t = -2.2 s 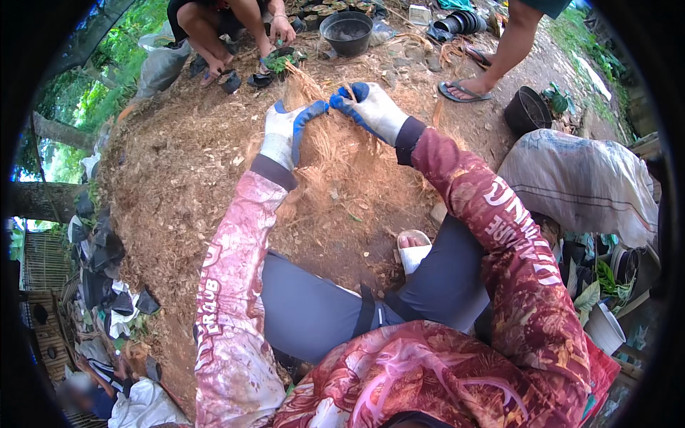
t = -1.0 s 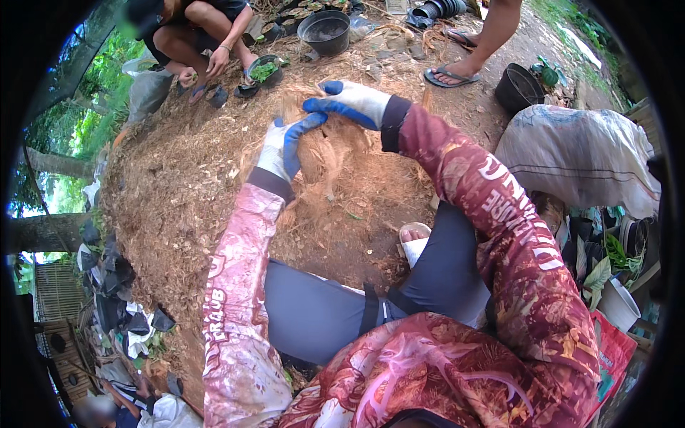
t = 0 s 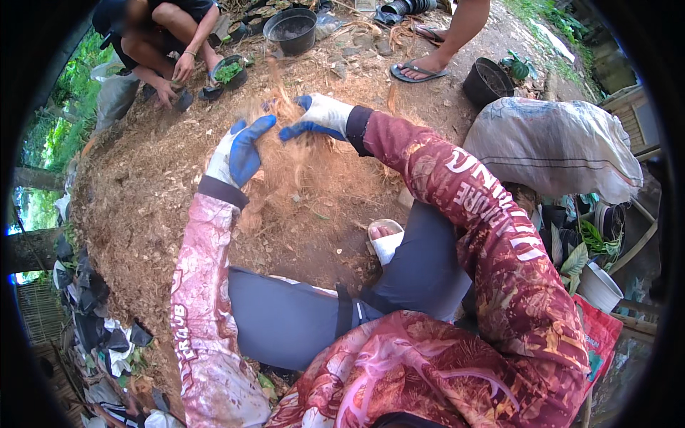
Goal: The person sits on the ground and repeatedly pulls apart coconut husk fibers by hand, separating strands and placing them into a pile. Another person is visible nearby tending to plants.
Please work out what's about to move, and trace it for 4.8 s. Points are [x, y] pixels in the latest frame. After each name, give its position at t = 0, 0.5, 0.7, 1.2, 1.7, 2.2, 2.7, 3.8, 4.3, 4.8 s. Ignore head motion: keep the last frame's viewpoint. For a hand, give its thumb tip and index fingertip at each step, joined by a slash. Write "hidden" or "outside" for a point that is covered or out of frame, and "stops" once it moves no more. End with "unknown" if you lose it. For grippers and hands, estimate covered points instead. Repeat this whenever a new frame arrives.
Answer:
coconut husk fiber bundle: [262, 120] [232, 144] [232, 149] [247, 140] [260, 109] [267, 93] [264, 112] [265, 123] [244, 128] [251, 112]
coarse coconut husk strands: [287, 102] [382, 74] [394, 104] [381, 139] hidden hidden hidden hidden hidden hidden
left hand: [265, 122]/[266, 111] [228, 119]/[234, 119] [227, 120]/[234, 120] [235, 113]/[247, 108] [257, 120]/[261, 105] [280, 121]/[264, 105] [245, 93]/[261, 117] [254, 100]/[256, 113] [220, 97]/[237, 104] [228, 93]/[238, 104]
right hand: [278, 133]/[282, 111] [373, 87]/[377, 84] [384, 108]/[393, 102] [355, 101]/[364, 89] [277, 124]/[284, 120] [281, 111]/[301, 103] [264, 129]/[279, 131] [260, 142]/[272, 147] [272, 140]/[283, 136] [269, 143]/[281, 123]

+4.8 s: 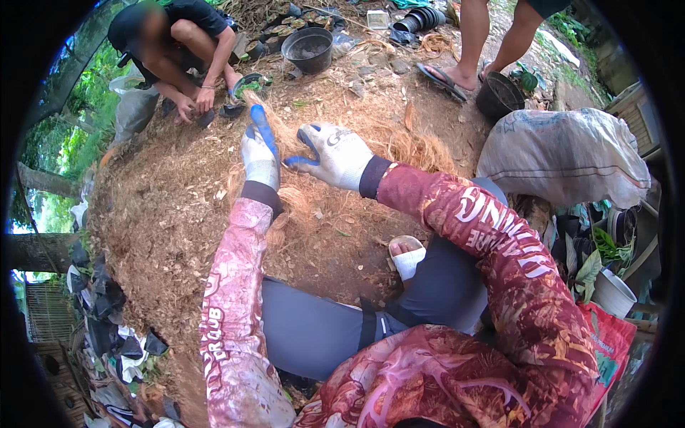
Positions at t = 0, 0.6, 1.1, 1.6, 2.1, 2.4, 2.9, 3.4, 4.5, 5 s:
coconut husk fiber bundle: [277, 131] [257, 126] [297, 127] [289, 132] [293, 132] [295, 134] [283, 132] [287, 130] [293, 138] [282, 134]
tuft of loose coconut fibers: hidden hidden hidden hidden hidden hidden hidden hidden [323, 126] [304, 142]
left hand: [254, 111]/[263, 122] [236, 121]/[239, 132] [276, 119]/[272, 114] [278, 110]/[281, 125] [278, 113]/[283, 124] [280, 118]/[279, 125] [264, 115]/[269, 134] [267, 115]/[272, 129] [282, 121]/[289, 125] [268, 111]/[270, 137]
right hand: [296, 161]/[307, 142] [302, 138]/[310, 148] [296, 143]/[312, 137] [285, 146]/[302, 153] [296, 151]/[316, 150] [297, 153]/[313, 152] [282, 158]/[299, 168] [285, 157]/[302, 167] [308, 147]/[331, 146] [288, 156]/[310, 155]

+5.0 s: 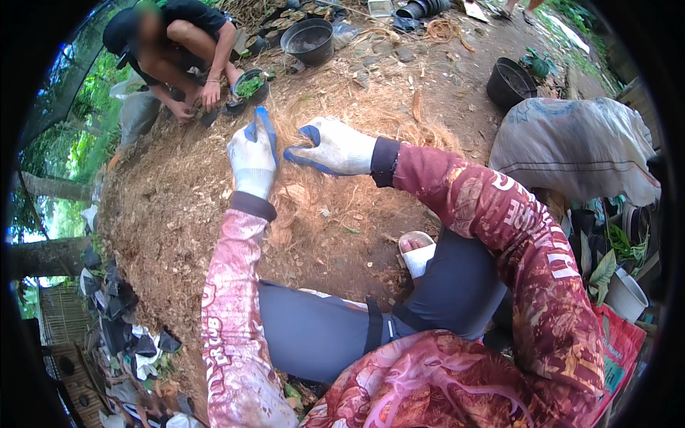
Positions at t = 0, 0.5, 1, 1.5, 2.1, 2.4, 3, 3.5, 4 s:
coconut husk fiber bundle: [278, 134] [236, 157] [267, 136] [181, 180] [257, 144] [246, 138] [242, 145] [259, 144] [270, 144]
tuft of loose coconut fibers: [302, 141] [300, 141] [294, 146] [326, 130] [308, 143] [306, 137] [309, 118] [311, 123] [324, 123]
left hand: [262, 111]/[268, 137] [205, 132]/[224, 134] [245, 116]/[253, 128] [170, 164]/[173, 166] [268, 156]/[271, 145] [270, 153]/[270, 141] [255, 151]/[263, 141] [284, 150]/[275, 136] [294, 162]/[296, 142]
right hand: [285, 157]/[309, 154] [308, 154]/[316, 158] [281, 164]/[297, 155] [325, 144]/[335, 154] [293, 164]/[308, 162] [293, 153]/[305, 143] [294, 131]/[307, 128] [294, 137]/[299, 125] [307, 135]/[312, 126]

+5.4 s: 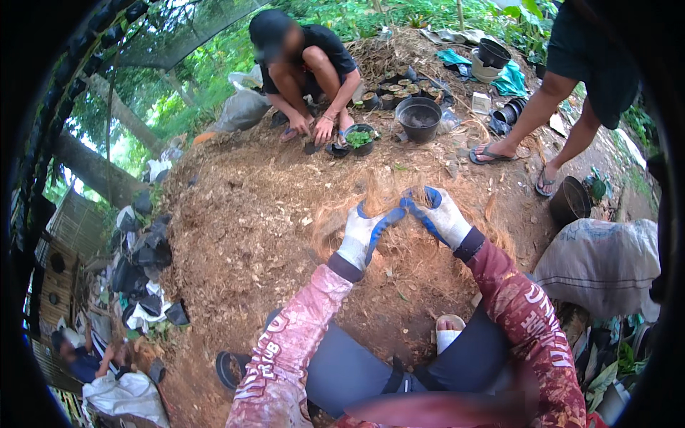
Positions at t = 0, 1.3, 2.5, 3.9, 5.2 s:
coconut husk fiber bundle: [379, 199] [350, 201] [392, 180] [375, 190] [383, 191]
tuft of loose coconut fibers: [420, 198] [402, 195] [429, 186] [435, 190] [429, 197]
left hand: [401, 212]/[394, 195] [376, 217]/[364, 202] [395, 202]/[378, 189] [400, 203]/[390, 191] [389, 213]/[394, 198]
right hand: [405, 204]/[408, 200] [398, 196]/[411, 186] [413, 194]/[415, 192] [420, 191]/[428, 197] [410, 205]/[406, 206]

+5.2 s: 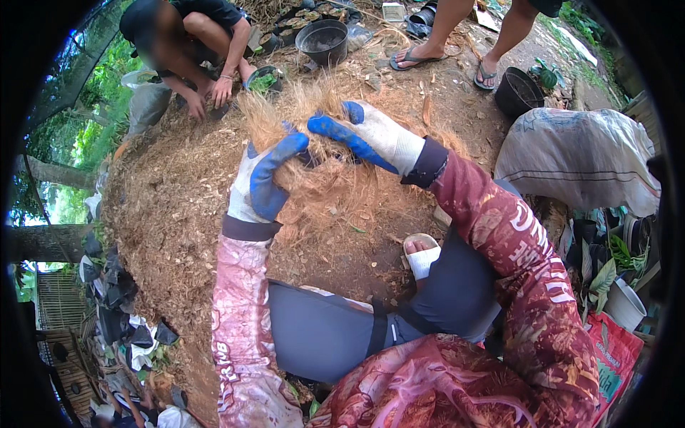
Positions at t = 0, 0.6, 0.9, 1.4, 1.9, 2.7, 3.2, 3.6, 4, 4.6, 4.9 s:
coconut husk fiber bundle: [276, 123] [266, 133] [262, 134] [292, 129] [296, 129] [335, 98] [309, 95] [302, 124] [314, 132] [322, 127] [301, 152]
tuft of loose coconut fibers: [334, 109] [359, 74] [357, 83] [329, 110] [331, 127] hidden hidden [375, 152] [400, 130] [364, 112] [416, 87]
left hand: [293, 145]/[296, 126] [287, 143]/[292, 129] [283, 146]/[289, 136] [296, 153]/[292, 126] [295, 140]/[297, 125] [335, 131]/[326, 121] [316, 126]/[315, 116] [316, 139]/[322, 134] [325, 158]/[324, 145] [335, 152]/[336, 136] [314, 144]/[313, 139]
right hand: [309, 126]/[312, 130] [351, 45]/[370, 68] [335, 73]/[339, 87] [303, 120]/[305, 127] [313, 144]/[325, 131] [354, 133]/[351, 128] [357, 106]/[355, 113] [359, 120]/[347, 133] [372, 89]/[373, 99] [338, 119]/[341, 108] [395, 91]/[399, 95]

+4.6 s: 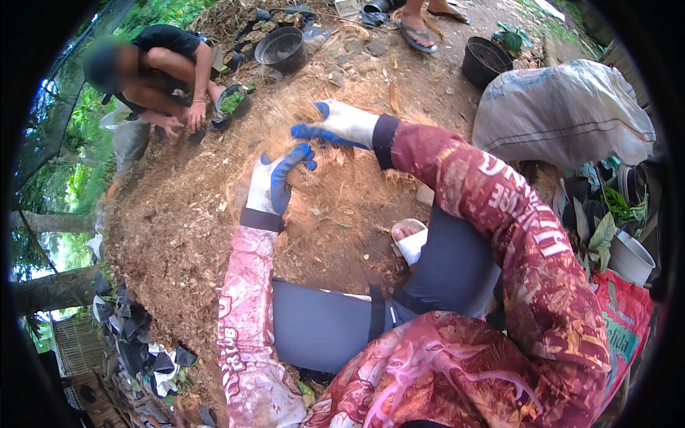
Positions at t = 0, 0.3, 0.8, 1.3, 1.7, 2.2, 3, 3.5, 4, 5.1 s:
coconut husk fiber bundle: [283, 139] [270, 165] [271, 151] [282, 148] [276, 145] [257, 151] [221, 173] [276, 153] [247, 178] [245, 175]
tuft of loose coconut fibers: [316, 118] [367, 79] [384, 134] hidden hidden hidden hidden hidden hidden hidden
left hand: [299, 160]/[298, 145] [280, 155]/[281, 150] [267, 146]/[273, 137] [267, 138]/[277, 133] [258, 130]/[280, 133] [238, 138]/[240, 147] [207, 147]/[219, 160] [249, 135]/[270, 131] [221, 155]/[237, 152] [219, 152]/[236, 155]
right hand: [294, 129]/[300, 116] [350, 87]/[357, 89] [360, 90]/[374, 75] [285, 148]/[301, 139] [275, 145]/[295, 149] [295, 118]/[308, 128] [295, 151]/[308, 153] [273, 136]/[285, 131] [277, 162]/[287, 159] [278, 169]/[288, 164]

